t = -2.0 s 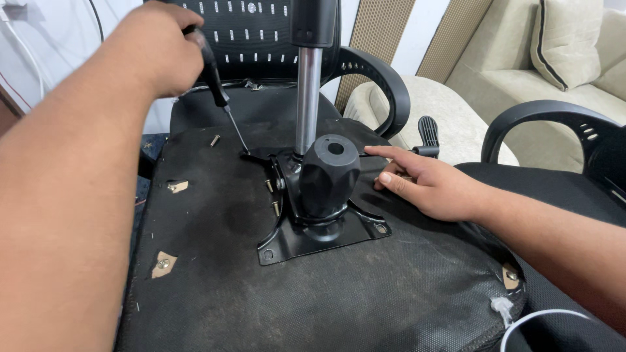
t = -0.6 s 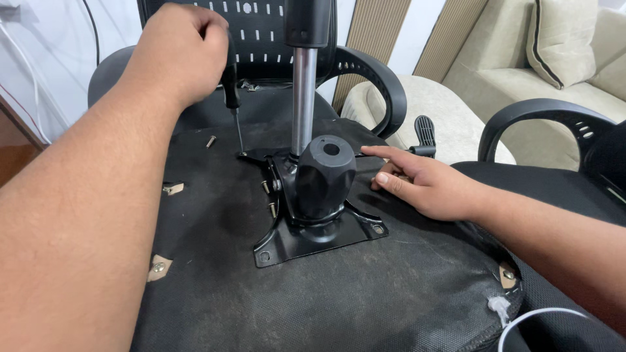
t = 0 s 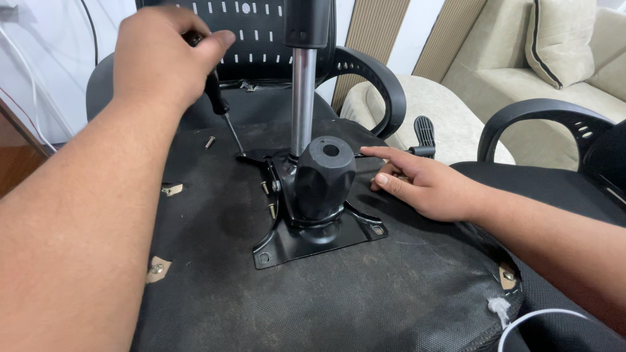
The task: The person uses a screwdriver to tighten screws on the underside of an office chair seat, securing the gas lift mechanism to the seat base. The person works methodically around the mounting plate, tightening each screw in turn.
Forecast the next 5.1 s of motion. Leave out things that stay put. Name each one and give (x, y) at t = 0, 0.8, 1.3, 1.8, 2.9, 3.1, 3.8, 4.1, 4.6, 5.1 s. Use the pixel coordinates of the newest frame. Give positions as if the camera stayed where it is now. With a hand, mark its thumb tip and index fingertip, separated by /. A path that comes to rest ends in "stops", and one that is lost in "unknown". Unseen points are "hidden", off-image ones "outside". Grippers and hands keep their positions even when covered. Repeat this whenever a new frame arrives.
left hand: (227, 43)/(206, 45) (210, 38)/(192, 32) (217, 35)/(196, 46) (209, 35)/(219, 21) (226, 17)/(224, 21) (193, 17)/(201, 28) (218, 31)/(214, 39) (205, 20)/(204, 18) (214, 64)/(189, 53) (214, 20)/(204, 28)

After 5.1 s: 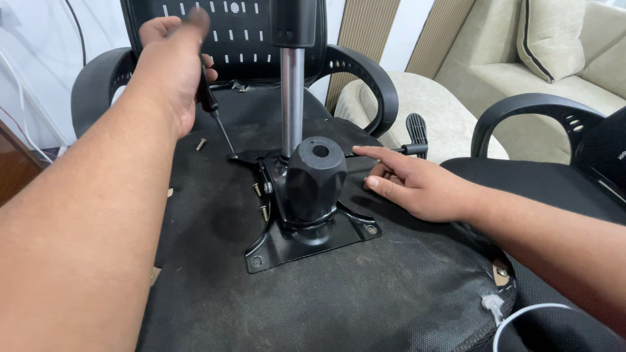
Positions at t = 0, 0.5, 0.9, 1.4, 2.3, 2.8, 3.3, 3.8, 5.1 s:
black-handled screwdriver: (207, 98) (206, 99) (203, 102) (202, 95) (200, 94) (203, 95) (207, 97) (201, 98) (214, 86)
left hand: (199, 21)/(189, 30) (207, 40)/(175, 47) (205, 37)/(203, 39) (202, 60)/(188, 60) (195, 58)/(184, 45) (198, 64)/(177, 19) (212, 49)/(175, 39) (173, 24)/(189, 34) (225, 82)/(214, 67)
right hand: (372, 184)/(355, 150) (372, 184)/(356, 151) (371, 183)/(356, 149) (371, 184)/(356, 151) (370, 183)/(355, 151) (371, 183)/(356, 150) (372, 183)/(355, 150) (371, 184)/(355, 150) (363, 114)/(350, 90)

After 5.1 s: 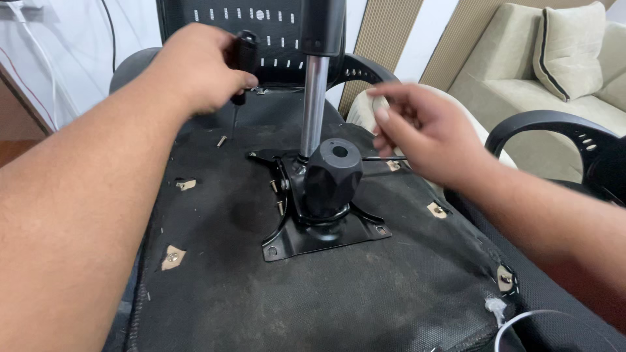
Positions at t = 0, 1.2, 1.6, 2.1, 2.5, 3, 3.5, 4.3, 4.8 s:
black-handled screwdriver: (241, 86) (259, 116) (260, 118) (259, 115) (259, 118) (243, 111) (237, 98) (241, 98) (243, 97)
left hand: (251, 83)/(242, 68) (234, 172)/(230, 167) (233, 172)/(230, 172) stops
right hand: (382, 118)/(370, 96) (266, 102)/(272, 75) (267, 104)/(271, 77) (265, 104)/(271, 79) (265, 106)/(269, 80) (219, 86)/(244, 77) (217, 65)/(228, 61) (221, 73)/(230, 64) (219, 69)/(226, 66)

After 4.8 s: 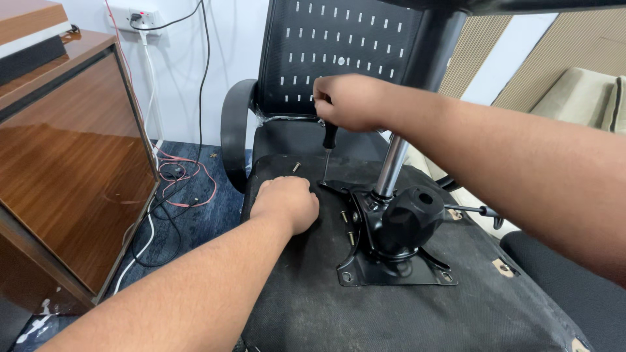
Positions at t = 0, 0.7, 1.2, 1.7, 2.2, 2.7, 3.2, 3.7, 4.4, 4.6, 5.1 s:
black-handled screwdriver: (331, 133) (326, 131) (327, 132) (327, 134) (329, 138) (472, 125) (393, 152) (366, 144) (369, 142) (368, 143) (360, 138)
left hand: (311, 196)/(301, 199) (308, 197)/(301, 201) (320, 189)/(314, 179) (322, 182)/(327, 177) (334, 172)/(327, 165) (315, 179)/(313, 174) (308, 179)/(305, 176) (303, 180)/(318, 179) (302, 182)/(319, 179) (303, 182)/(319, 181) (309, 180)/(322, 175)
right hand: (318, 108)/(321, 105) (322, 111)/(323, 106) (323, 114)/(325, 106) (310, 109)/(328, 101) (323, 119)/(324, 100) (547, 88)/(537, 89) (421, 125)/(417, 125) (388, 126)/(389, 118) (391, 123)/(388, 108) (390, 124)/(387, 109) (380, 119)/(375, 99)

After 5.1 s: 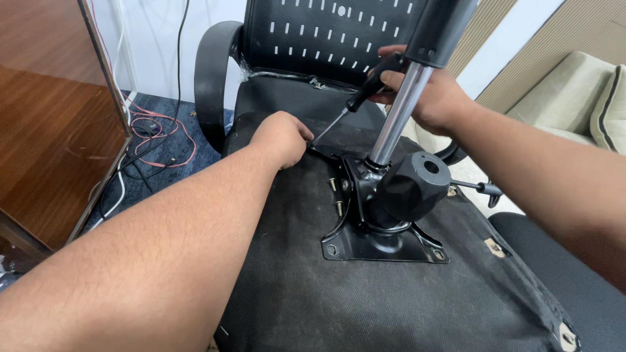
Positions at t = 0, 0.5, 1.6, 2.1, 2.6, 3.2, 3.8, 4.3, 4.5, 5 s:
black-handled screwdriver: (359, 98) (334, 86) (335, 80) (336, 80) (339, 83) stops
left hand: (298, 144)/(312, 139) (317, 132)/(321, 130) (318, 135)/(319, 134) (318, 139)/(319, 138) (320, 141)/(319, 138) (322, 141)/(320, 140) stops
right hand: (384, 77)/(380, 52) (336, 49)/(339, 38) (340, 49)/(334, 38) (346, 44)/(338, 37) (341, 50)/(339, 42) (338, 52)/(337, 40) (349, 51)/(350, 47) (353, 48)/(344, 36) (348, 51)/(347, 39) (346, 55)/(353, 44)

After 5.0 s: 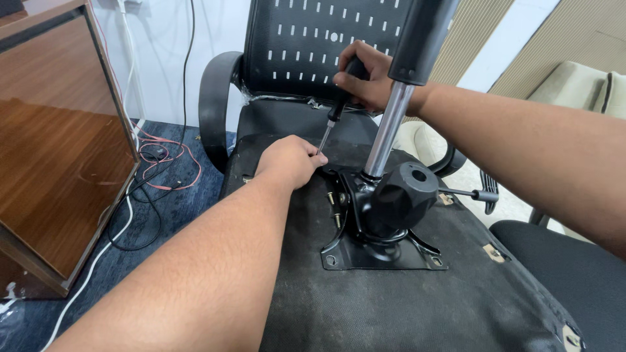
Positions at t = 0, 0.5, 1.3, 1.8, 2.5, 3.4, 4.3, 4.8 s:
black-handled screwdriver: (337, 108) (441, 84) (499, 192) (494, 195) (481, 198) (404, 117) (355, 122) (348, 118)
left hand: (326, 161)/(320, 161) (325, 136)/(315, 136) (471, 187)/(464, 178) (432, 231)/(429, 186) (421, 235)/(400, 178) (296, 175)/(292, 174) (301, 174)/(293, 179) (300, 175)/(290, 180)
right hand: (338, 80)/(344, 70) (478, 47)/(487, 42) (552, 170)/(556, 154) (542, 179)/(543, 164) (523, 180)/(522, 167) (433, 101)/(436, 90) (376, 105)/(378, 87) (365, 102)/(365, 80)

